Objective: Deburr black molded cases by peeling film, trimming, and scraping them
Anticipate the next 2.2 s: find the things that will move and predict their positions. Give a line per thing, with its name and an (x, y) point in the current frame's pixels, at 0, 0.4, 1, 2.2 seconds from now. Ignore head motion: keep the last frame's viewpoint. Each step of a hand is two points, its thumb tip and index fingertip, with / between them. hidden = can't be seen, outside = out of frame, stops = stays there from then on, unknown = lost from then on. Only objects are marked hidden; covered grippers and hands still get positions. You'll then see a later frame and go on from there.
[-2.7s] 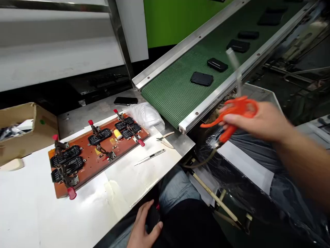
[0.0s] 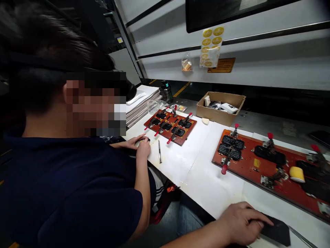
black molded case: (275, 230) (276, 226) (270, 220) (254, 215)
clear plastic film: hidden hidden (280, 233) (261, 216)
left hand: (264, 228)/(272, 221) outside/(279, 235) (267, 224)/(264, 227) (250, 218)/(233, 202)

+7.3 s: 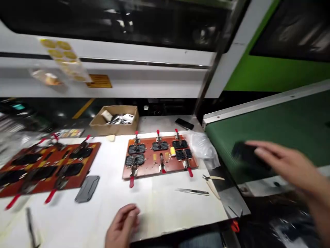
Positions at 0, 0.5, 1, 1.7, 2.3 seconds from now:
black molded case: (249, 156) (140, 160) (158, 157) (161, 159) (161, 159)
left hand: (143, 214)/(143, 207) (138, 162)/(135, 159) (157, 156)/(155, 150) (164, 167)/(163, 181) (166, 176)/(165, 188)
right hand: (255, 153)/(248, 149) (185, 207)/(182, 198) (188, 207)/(183, 205) (187, 209)/(183, 210) (190, 180)/(192, 178)

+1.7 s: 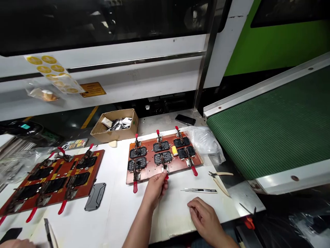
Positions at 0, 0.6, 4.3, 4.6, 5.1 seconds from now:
black molded case: (186, 152) (186, 152) (156, 226) (156, 219) (150, 239)
cream-handled nippers: (219, 180) (219, 180) (166, 226) (171, 224) (161, 247)
left hand: (165, 168)/(165, 182) (169, 177)/(169, 189) (153, 240)/(152, 205) (155, 230)/(150, 197) outside/(143, 205)
right hand: (193, 209)/(189, 210) (194, 179)/(196, 176) (177, 232)/(166, 219) (177, 232)/(165, 214) outside/(156, 244)

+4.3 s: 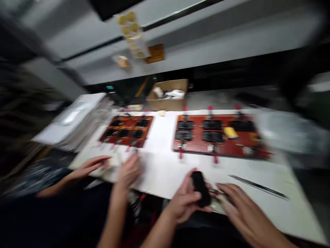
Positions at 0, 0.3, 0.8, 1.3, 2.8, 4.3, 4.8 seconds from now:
black molded case: (201, 189) (209, 184) (209, 198) (212, 203) hidden hidden hidden
cream-handled nippers: (219, 194) (244, 196) (238, 211) (246, 221) (289, 182) stops
left hand: (205, 198)/(200, 171) (213, 192)/(201, 163) (214, 212)/(197, 166) (216, 220)/(200, 171) (164, 63)/(166, 68) unknown
right hand: (230, 205)/(219, 188) (241, 206)/(228, 183) (230, 224)/(221, 204) (235, 226)/(235, 223) unknown

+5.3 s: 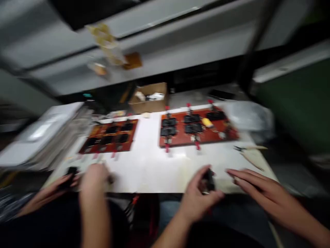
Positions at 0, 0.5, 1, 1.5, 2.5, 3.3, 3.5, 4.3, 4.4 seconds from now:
black molded case: (208, 181) (205, 182) (211, 184) (215, 188) (222, 198) (220, 190) (218, 189) (215, 188) (214, 188)
slim metal craft knife: (235, 180) (216, 193) (223, 195) (226, 191) (233, 178) (253, 186) (238, 196) (230, 199) (229, 200)
left hand: (231, 197)/(212, 167) (216, 195)/(208, 170) (222, 199)/(214, 172) (226, 204)/(216, 176) (234, 217)/(226, 185) (232, 204)/(217, 172) (206, 174)/(206, 170) (224, 202)/(217, 178) (223, 203)/(215, 178)
right hand: (236, 179)/(225, 172) (224, 198)/(212, 187) (230, 201)/(218, 190) (230, 193)/(219, 185) (237, 182)/(229, 176) (235, 188)/(235, 184) (228, 206)/(225, 192) (233, 206)/(221, 193) (233, 206)/(220, 194)

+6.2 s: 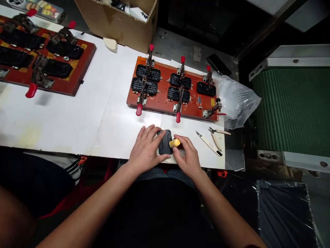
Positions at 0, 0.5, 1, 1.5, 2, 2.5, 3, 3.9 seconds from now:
yellow-handled tool: (175, 143) (174, 144) (170, 142) (171, 149) (169, 137) (170, 137) (173, 144) (171, 146)
right hand: (175, 149)/(173, 137) (176, 150)/(173, 139) (174, 147)/(169, 141) (176, 150)/(168, 146) (173, 142)/(170, 136) (169, 141)/(172, 137) (171, 143)/(174, 140) (175, 153)/(171, 150)

